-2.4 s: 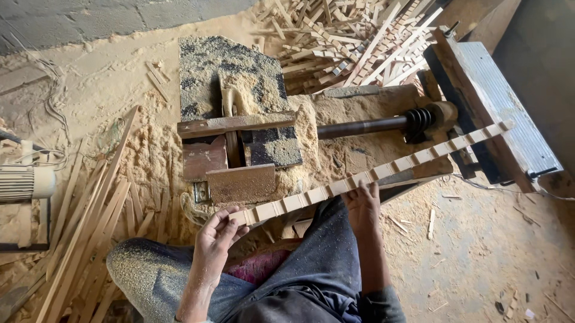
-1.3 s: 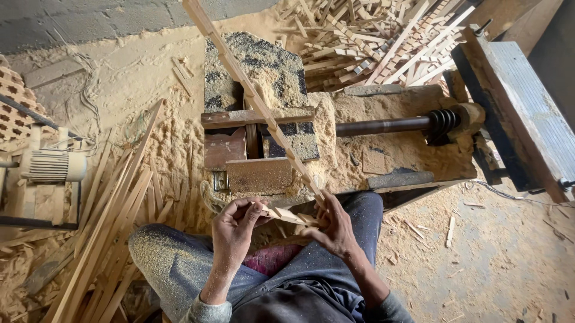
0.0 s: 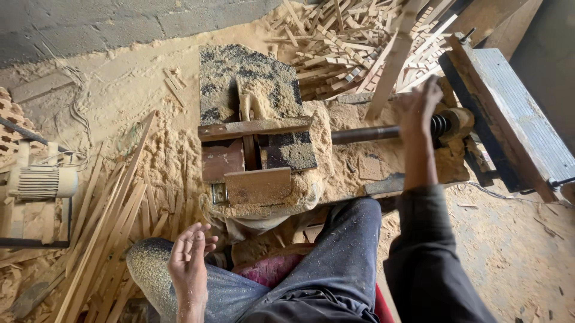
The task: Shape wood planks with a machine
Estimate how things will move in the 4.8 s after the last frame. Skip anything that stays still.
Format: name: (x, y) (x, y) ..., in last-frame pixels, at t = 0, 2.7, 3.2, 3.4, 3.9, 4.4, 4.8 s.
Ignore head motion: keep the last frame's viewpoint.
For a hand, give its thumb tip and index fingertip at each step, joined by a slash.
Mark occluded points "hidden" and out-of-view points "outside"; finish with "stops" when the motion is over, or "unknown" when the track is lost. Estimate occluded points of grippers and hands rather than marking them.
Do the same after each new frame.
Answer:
long plain wooden plank: hidden (96, 296) (98, 173) (152, 136) (325, 116) (400, 195) (388, 196)
left hand: (199, 235)/(200, 224) outside (144, 242)/(154, 240) (195, 216)/(197, 219) (283, 229)/(296, 235) (330, 239)/(336, 239) (330, 238)/(328, 246)
right hand: (430, 84)/(408, 96) (373, 170)/(374, 163) (295, 196)/(302, 182) (253, 233)/(252, 222) (271, 282)/(266, 260) (299, 307)/(287, 299) (301, 278)/(290, 266)

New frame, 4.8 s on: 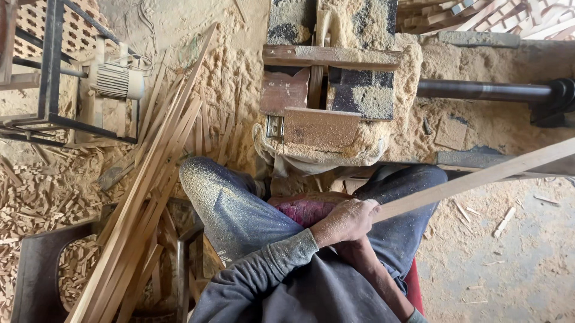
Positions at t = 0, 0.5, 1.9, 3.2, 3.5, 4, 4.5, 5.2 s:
long plain wooden plank: (472, 180) (504, 166) (526, 148) (171, 81) (163, 99) (149, 62) (150, 26) (165, 20)
sliding saw carriage with wooden fence: (328, 81) (328, 81) (328, 81) (328, 81) (326, 86) (330, 83) (328, 42) (329, 45)
left hand: (380, 206)/(374, 212) (360, 204)/(362, 204) (343, 212)/(345, 205) (285, 147)/(261, 106) (224, 110)/(212, 95) (217, 63)/(203, 58) (236, 30)/(220, 26) (258, 28)/(252, 50)
right hand: (339, 239)/(331, 224) (335, 227)/(330, 215) (333, 209)/(337, 229) (333, 176)/(340, 157) (361, 98)/(362, 82) (375, 63)/(377, 43) (371, 19)/outside (340, 22)/(370, 7)

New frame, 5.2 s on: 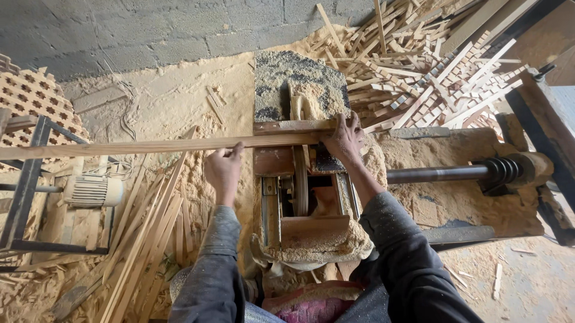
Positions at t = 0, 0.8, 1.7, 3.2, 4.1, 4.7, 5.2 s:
long plain wooden plank: (162, 146) (154, 171) (156, 151) (164, 171) (171, 152) (183, 151) (182, 150)
sliding saw carriage with wooden fence: (304, 145) (305, 164) (305, 149) (310, 168) (304, 152) (308, 152) (310, 150)
left hand: (243, 143)/(239, 159) (277, 166)/(265, 142) (220, 152)/(213, 139) (285, 166)/(270, 147) (224, 154)/(219, 143) (254, 151)/(244, 135) (288, 148)/(271, 128)
right hand: (313, 134)/(334, 121) (318, 156)/(337, 143) (316, 139)/(334, 125) (328, 158)/(346, 143) (327, 138)/(344, 126) (348, 139)/(358, 131) (344, 136)/(357, 136)

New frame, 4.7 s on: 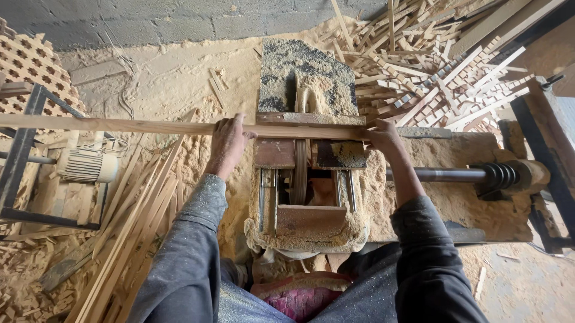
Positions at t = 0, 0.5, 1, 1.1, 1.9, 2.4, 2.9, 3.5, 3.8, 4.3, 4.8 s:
long plain wooden plank: (184, 128) (183, 128) (177, 145) (175, 152) (190, 129) (195, 133) (190, 150) (193, 144) (217, 130) (229, 137) (225, 153)
sliding saw carriage with wooden fence: (310, 141) (313, 140) (313, 157) (314, 163) (313, 141) (313, 146) (316, 163) (314, 157) (310, 142) (313, 148) (314, 164)
left hand: (257, 135)/(248, 118) (290, 134)/(276, 113) (291, 153)/(275, 131) (291, 159)/(275, 137) (293, 139)/(274, 107) (290, 140)/(276, 117) (292, 158)/(277, 135) (290, 152)/(275, 132) (294, 137)/(273, 107) (289, 143)/(275, 120) (290, 161)/(275, 138)
right hand: (352, 130)/(363, 124) (348, 126)/(361, 128) (355, 146)/(364, 145) (357, 150)/(366, 149) (360, 130)/(371, 127) (351, 136)/(361, 124) (352, 152)/(363, 150) (348, 146)/(357, 135) (360, 131)/(375, 119) (345, 140)/(357, 138) (348, 156)/(361, 155)

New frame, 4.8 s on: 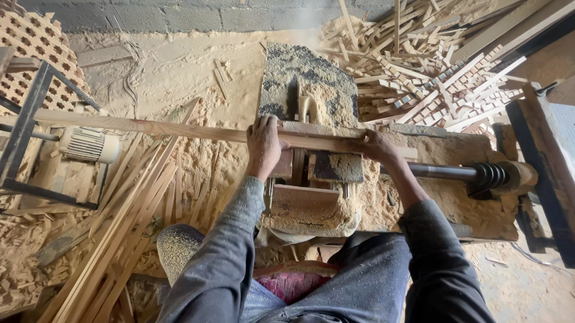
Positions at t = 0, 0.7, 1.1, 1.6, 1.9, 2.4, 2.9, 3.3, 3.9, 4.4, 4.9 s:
long plain wooden plank: (226, 135) (246, 113) (257, 115) (253, 131) (249, 146) (257, 119) (278, 117) (279, 130) (276, 157) (294, 117) (303, 125)
sliding saw carriage with wooden fence: (312, 152) (311, 129) (312, 129) (310, 145) (311, 159) (310, 133) (308, 129) (309, 143) (311, 168) (309, 128) (310, 135)
left hand: (288, 147)/(276, 124) (291, 126)/(275, 95) (290, 123)/(276, 98) (289, 139)/(276, 116) (289, 154)/(274, 130) (289, 129)/(274, 100) (286, 123)/(274, 99) (288, 137)/(275, 113) (286, 162)/(272, 136) (292, 123)/(274, 96) (285, 128)/(275, 107)
right hand: (345, 145)/(357, 146) (346, 120)/(362, 118) (349, 124)/(360, 116) (340, 137)/(356, 140) (341, 152)/(356, 154) (340, 122)/(353, 120) (348, 125)/(364, 114) (343, 135)/(355, 134) (345, 162)/(356, 160) (341, 118)/(362, 110) (338, 128)/(352, 131)

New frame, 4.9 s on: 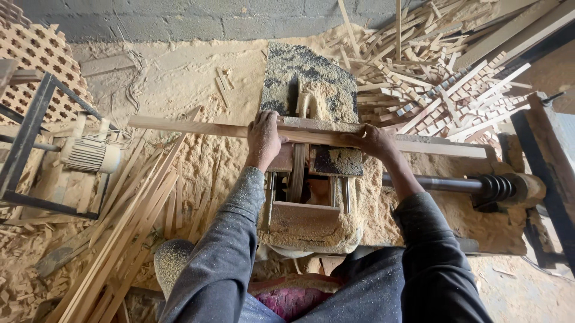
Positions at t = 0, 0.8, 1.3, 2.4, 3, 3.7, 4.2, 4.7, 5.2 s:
long plain wooden plank: (305, 136) (302, 173) (318, 135) (330, 160) (328, 139) (354, 144) (351, 161) (354, 164) (376, 142)
sliding saw carriage with wooden fence: (313, 146) (314, 181) (311, 143) (313, 168) (309, 146) (311, 149) (311, 166) (313, 171) (310, 146)
left hand: (287, 139)/(277, 118) (285, 175)/(273, 150) (290, 139)/(276, 111) (286, 161)/(275, 138) (285, 140)/(274, 118) (284, 141)/(276, 120) (285, 159)/(275, 136) (282, 160)/(272, 136) (285, 138)/(275, 111)
right hand: (341, 139)/(355, 142) (348, 172)/(362, 174) (346, 135)/(364, 126) (346, 163)/(357, 161) (342, 137)/(353, 133) (348, 142)/(355, 140) (349, 160)/(357, 160) (349, 158)/(360, 163) (366, 137)/(377, 128)

